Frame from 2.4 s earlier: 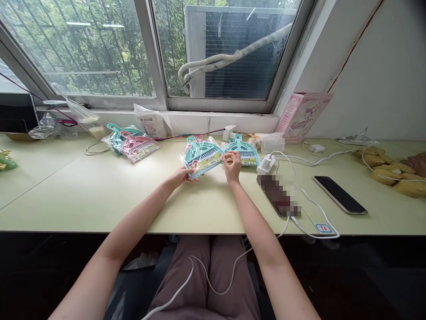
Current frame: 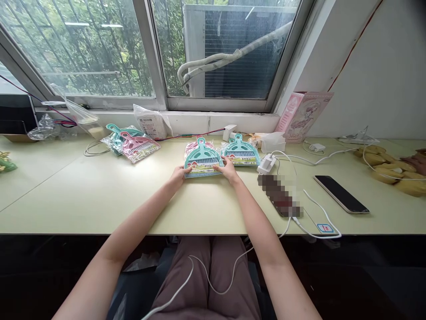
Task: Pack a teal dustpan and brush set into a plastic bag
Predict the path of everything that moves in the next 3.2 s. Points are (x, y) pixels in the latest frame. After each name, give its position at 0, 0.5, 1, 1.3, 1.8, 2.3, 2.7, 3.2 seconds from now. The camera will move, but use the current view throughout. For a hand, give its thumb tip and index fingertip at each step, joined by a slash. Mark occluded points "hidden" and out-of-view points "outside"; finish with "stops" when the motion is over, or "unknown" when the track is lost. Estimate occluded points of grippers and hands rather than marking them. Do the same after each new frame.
teal dustpan and brush set in plastic bag: (203, 161) (204, 158) (202, 155) (202, 157) (208, 157) (237, 156) (241, 156) (241, 156)
pink dustpan and brush set in plastic bag: (139, 147) (139, 147) (139, 147) (139, 147) (139, 147) (139, 147) (139, 147) (148, 150)
left hand: (195, 167)/(194, 166) (198, 164)/(194, 162) (198, 163)/(190, 162) (190, 159)/(190, 163) (192, 159)/(196, 162) (176, 156)/(180, 157) (137, 161)/(124, 160) (145, 155)/(141, 153)
right hand: (211, 166)/(217, 156) (214, 164)/(219, 154) (209, 164)/(219, 151) (215, 159)/(218, 150) (230, 155)/(227, 149) (243, 155)/(254, 145) (216, 170)/(214, 161) (219, 168)/(216, 162)

